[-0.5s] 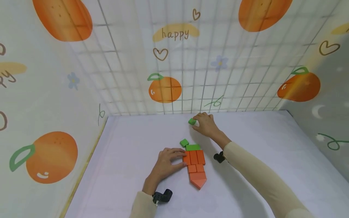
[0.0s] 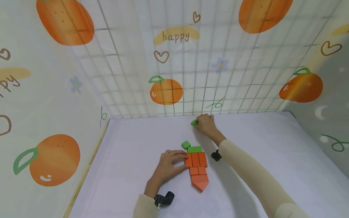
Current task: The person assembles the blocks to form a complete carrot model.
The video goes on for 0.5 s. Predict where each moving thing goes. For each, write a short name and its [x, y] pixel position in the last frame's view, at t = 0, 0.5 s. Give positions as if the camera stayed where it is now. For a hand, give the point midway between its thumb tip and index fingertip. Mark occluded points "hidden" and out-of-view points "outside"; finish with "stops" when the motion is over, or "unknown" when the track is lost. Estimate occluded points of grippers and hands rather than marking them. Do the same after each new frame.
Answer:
small green square block: [195, 123] [202, 132]
right hand: [194, 124] [202, 132]

